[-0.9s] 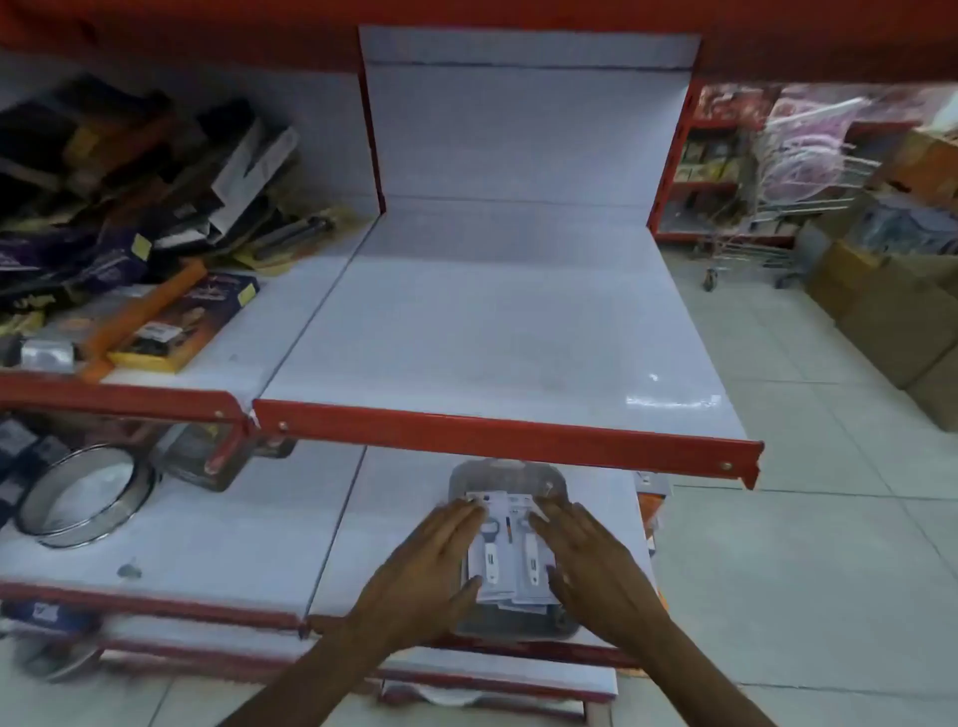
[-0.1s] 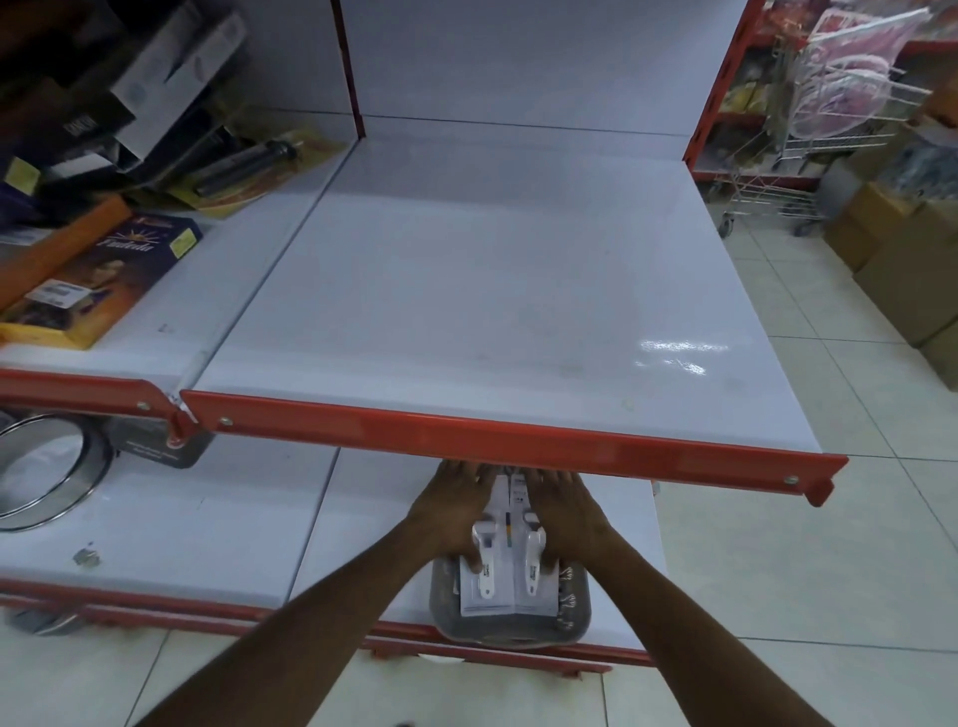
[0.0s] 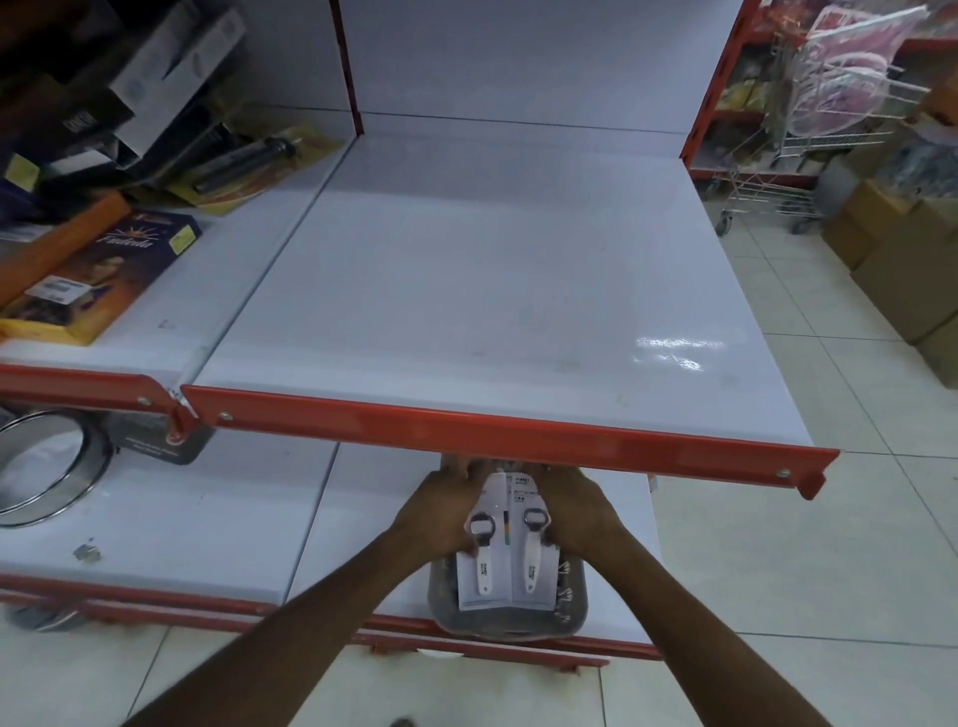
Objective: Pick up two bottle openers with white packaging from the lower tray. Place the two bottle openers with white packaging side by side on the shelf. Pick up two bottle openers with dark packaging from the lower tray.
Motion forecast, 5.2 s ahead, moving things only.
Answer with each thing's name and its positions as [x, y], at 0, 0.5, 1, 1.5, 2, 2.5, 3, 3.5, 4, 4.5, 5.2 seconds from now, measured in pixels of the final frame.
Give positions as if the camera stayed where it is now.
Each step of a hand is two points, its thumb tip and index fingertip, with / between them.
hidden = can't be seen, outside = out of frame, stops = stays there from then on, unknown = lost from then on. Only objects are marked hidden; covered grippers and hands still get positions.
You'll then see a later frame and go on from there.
white-handled bottle opener pack: [485, 546] [449, 519] [452, 300] [457, 330] [475, 352] [477, 353] [482, 355] [481, 358] [574, 401] stops
white-handled bottle opener pack: [531, 546] [592, 502] [577, 293] [565, 344] [559, 354] [560, 356] [560, 356] [558, 356] [563, 362] stops
dark-handled bottle opener pack: hidden [490, 583] [490, 583] [490, 583] [490, 583] [490, 583] [490, 583] [490, 583] [490, 583] [490, 583] [486, 540]
dark-handled bottle opener pack: hidden [543, 574] [543, 574] [543, 574] [543, 574] [543, 574] [543, 574] [543, 574] [543, 574] [543, 574] [533, 540]
left hand: [481, 548]/[491, 464] [435, 463]/[412, 420] [445, 229]/[434, 204] [451, 367]/[476, 283] [462, 410]/[495, 308] [465, 410]/[494, 304] [470, 410]/[497, 307] [470, 408]/[497, 309] [469, 464]/[480, 376] [484, 569]/[495, 482] [481, 553]/[493, 455]
right hand: [537, 539]/[524, 464] [614, 459]/[612, 429] [588, 212]/[578, 196] [562, 357]/[563, 290] [556, 385]/[551, 308] [556, 388]/[548, 316] [556, 387]/[550, 314] [553, 388]/[548, 313] [618, 473]/[613, 398] [523, 573]/[520, 478] [520, 536]/[517, 473]

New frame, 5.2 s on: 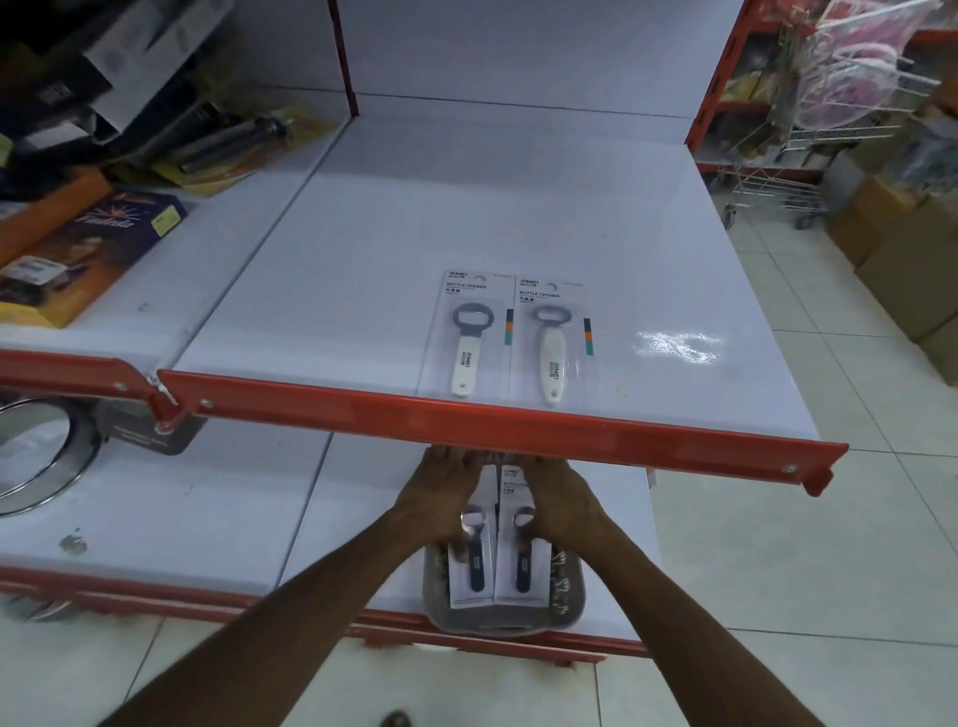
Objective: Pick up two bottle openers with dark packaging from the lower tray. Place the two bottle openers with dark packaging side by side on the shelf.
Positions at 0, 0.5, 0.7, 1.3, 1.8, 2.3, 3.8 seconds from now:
dark-handled bottle opener pack: [474, 537] hidden [718, 366] [660, 343] [670, 347] [668, 356] [634, 353]
dark-handled bottle opener pack: [524, 537] hidden outside [755, 354] [769, 357] [752, 362] [711, 306]
left hand: [475, 549]/[488, 449] [499, 472]/[452, 380] [564, 269]/[543, 173] [629, 296]/[585, 233] [624, 399]/[629, 294] [636, 410]/[642, 304] [573, 393]/[565, 286]
right hand: [514, 532]/[513, 468] [765, 449]/[762, 386] [874, 203]/[861, 167] [710, 266]/[703, 243] [721, 329]/[697, 312] [716, 337]/[703, 331] [646, 350]/[637, 315]

